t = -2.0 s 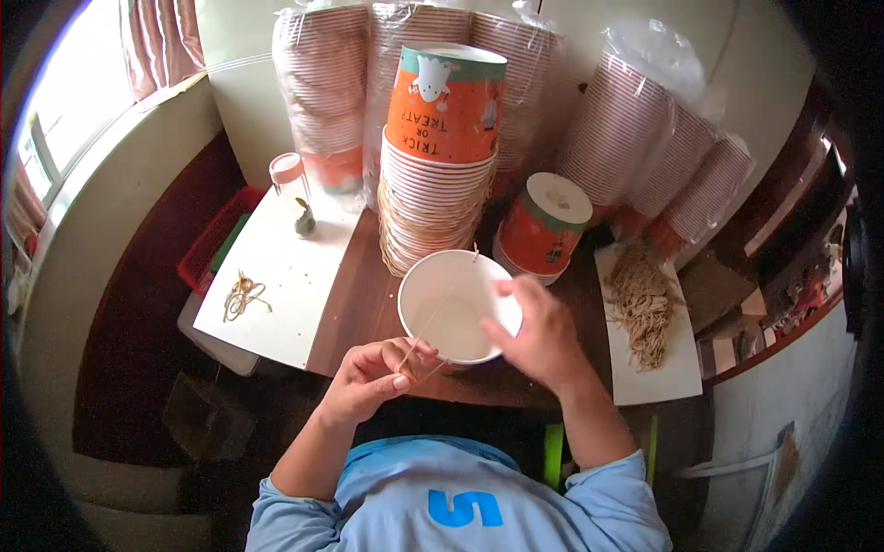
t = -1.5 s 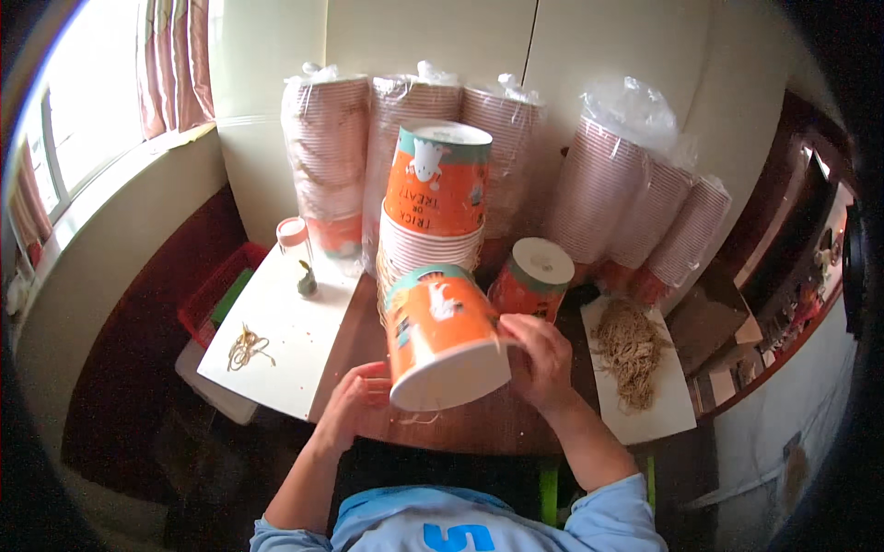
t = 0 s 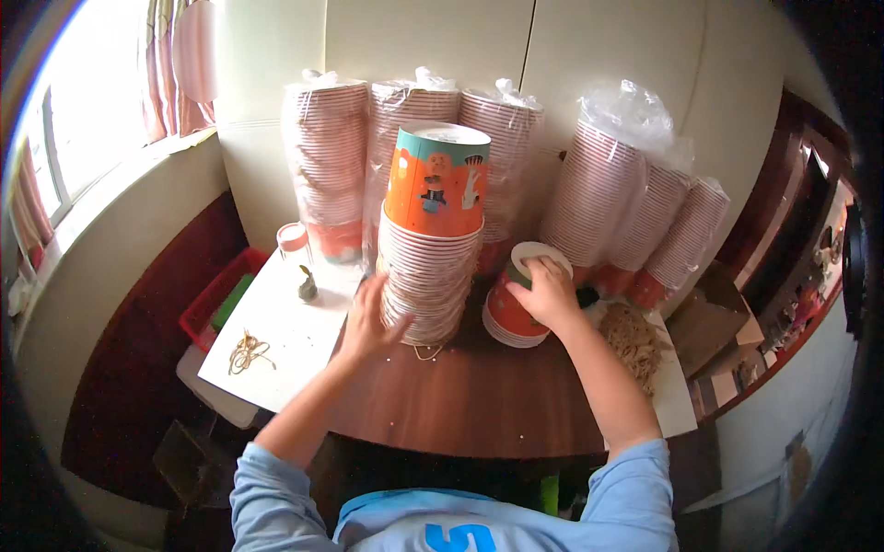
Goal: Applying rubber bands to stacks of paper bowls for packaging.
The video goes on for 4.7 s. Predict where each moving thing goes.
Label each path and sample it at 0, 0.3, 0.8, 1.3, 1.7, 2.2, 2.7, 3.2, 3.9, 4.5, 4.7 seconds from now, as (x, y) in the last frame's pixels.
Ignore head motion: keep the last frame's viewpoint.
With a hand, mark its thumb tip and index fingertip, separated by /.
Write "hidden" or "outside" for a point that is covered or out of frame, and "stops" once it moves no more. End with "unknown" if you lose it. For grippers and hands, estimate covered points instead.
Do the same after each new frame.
orange Halloween paper bucket: (526, 290) (527, 285) (541, 262) (533, 250) (483, 355) (473, 393) (469, 390) (468, 386) (468, 380) (476, 375) (476, 375)
piece of tan twine: hidden hidden hidden hidden hidden hidden hidden hidden (639, 310) (489, 350) (464, 365)
left hand: (410, 312)/(385, 268) (441, 391)/(438, 364) (438, 394)/(436, 374) (430, 377)/(425, 358) (432, 362)/(429, 328) (438, 353)/(435, 341) (422, 366)/(422, 357) (418, 361)/(414, 357) (411, 374)/(409, 368) (433, 368)/(436, 359) (447, 373)/(452, 366)
right hand: (503, 276)/(517, 253) (545, 284)/(549, 270) (567, 252)/(570, 243) (601, 286)/(600, 279) (541, 396)/(532, 389) (518, 376)/(510, 359) (598, 358)/(598, 359) (602, 365)/(601, 366) (642, 271)/(640, 277) (500, 349)/(499, 343) (479, 372)/(477, 363)

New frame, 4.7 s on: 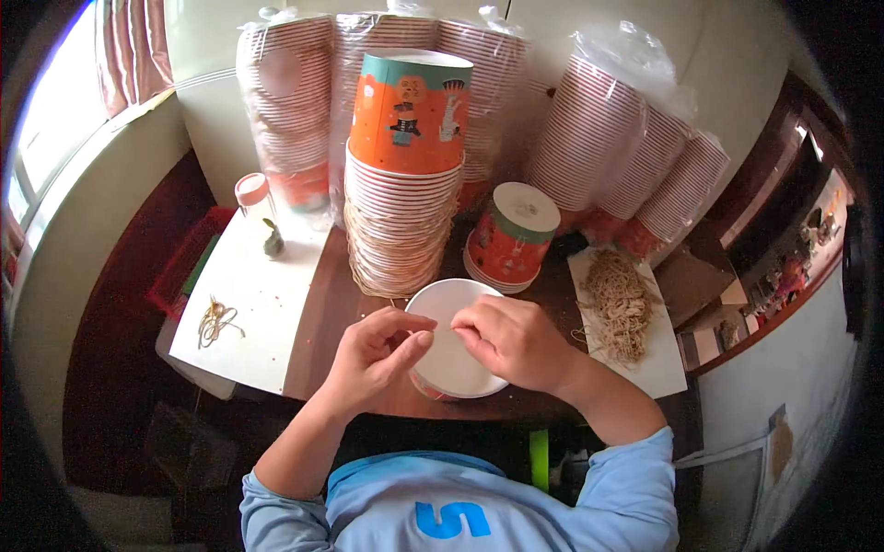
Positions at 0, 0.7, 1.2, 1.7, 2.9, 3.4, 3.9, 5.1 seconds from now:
orange Halloween paper bucket: (454, 338) (454, 338) (454, 338) (454, 338) (465, 337) (458, 334) (446, 307) (424, 301)
piece of tan twine: (446, 327) (450, 354) (443, 364) (409, 312) (405, 312) (419, 381) (423, 371) (423, 370)
left hand: (428, 337)/(433, 328) (443, 360)/(440, 359) (417, 369)/(422, 359) (386, 320)/(391, 311) (392, 327)/(394, 322) (396, 383)/(400, 388) (415, 392)/(418, 395) (421, 374)/(421, 371)
right hand: (464, 335)/(462, 324) (466, 365)/(461, 353) (460, 369)/(462, 361) (423, 315)/(427, 313) (425, 318)/(428, 305) (454, 440)/(446, 416) (434, 413)/(436, 407) (439, 372)/(439, 365)

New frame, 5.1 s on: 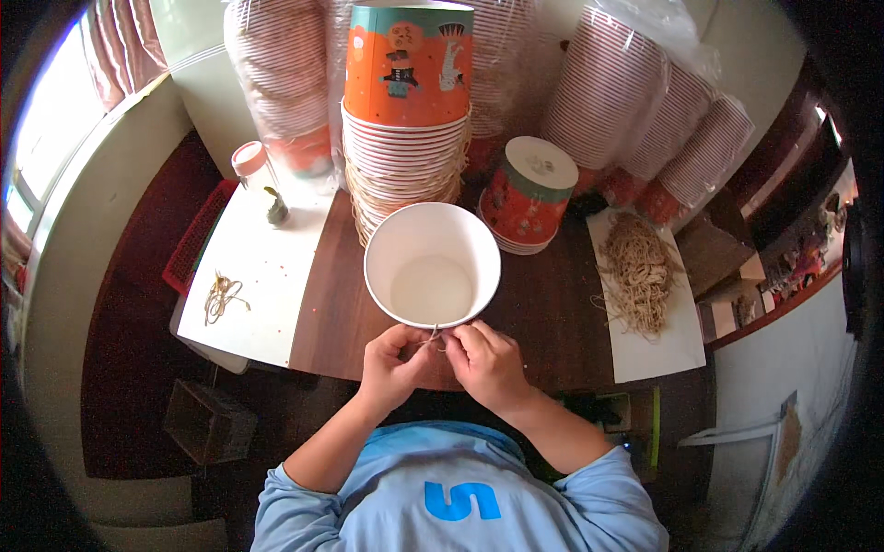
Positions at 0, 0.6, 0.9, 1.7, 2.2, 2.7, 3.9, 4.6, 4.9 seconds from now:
orange Halloween paper bucket: (432, 266) (415, 268) (411, 269) (406, 272) (402, 276) (397, 276) (401, 276) (479, 296) (478, 296)
piece of tan twine: (434, 339) (422, 339) (422, 339) (422, 340) (420, 348) (422, 349) (439, 368) (412, 357) (446, 365)
left hand: (432, 344)/(432, 340) (423, 343)/(426, 351) (422, 343)/(422, 350) (414, 351)/(414, 338) (414, 353)/(414, 350) (405, 346)/(408, 345) (435, 409)/(440, 406) (313, 355)/(314, 366) (437, 299)/(443, 315)
right hand: (450, 341)/(451, 334) (431, 333)/(417, 333) (431, 338)/(417, 337) (432, 337)/(420, 339) (429, 340)/(415, 337) (438, 328)/(443, 327) (444, 329)/(436, 322) (550, 325)/(540, 286) (422, 330)/(411, 270)

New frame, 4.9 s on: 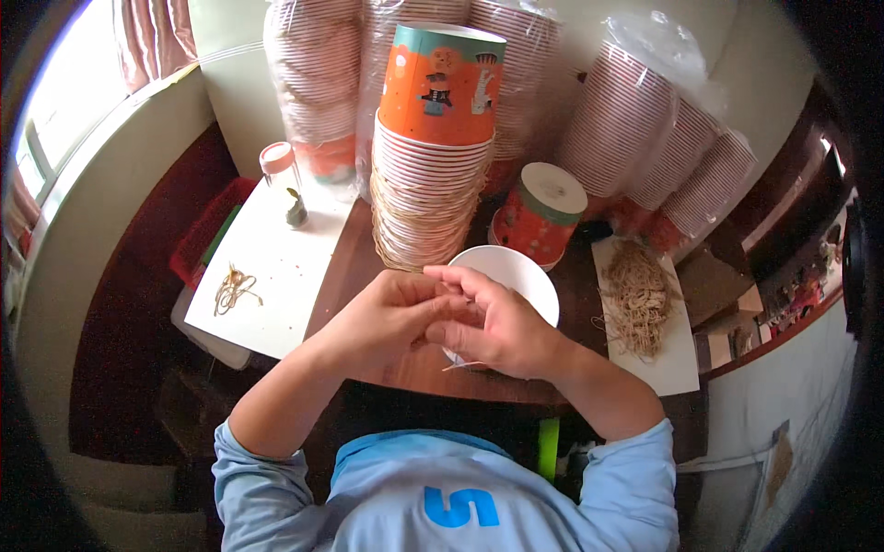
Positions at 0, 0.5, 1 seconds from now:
piece of tan twine: (459, 364) (465, 319) (461, 338)
left hand: (456, 302)/(458, 318) (439, 326)/(451, 344) (455, 340)/(462, 350)
right hand: (439, 330)/(431, 275) (488, 307)/(484, 312) (458, 358)/(440, 310)

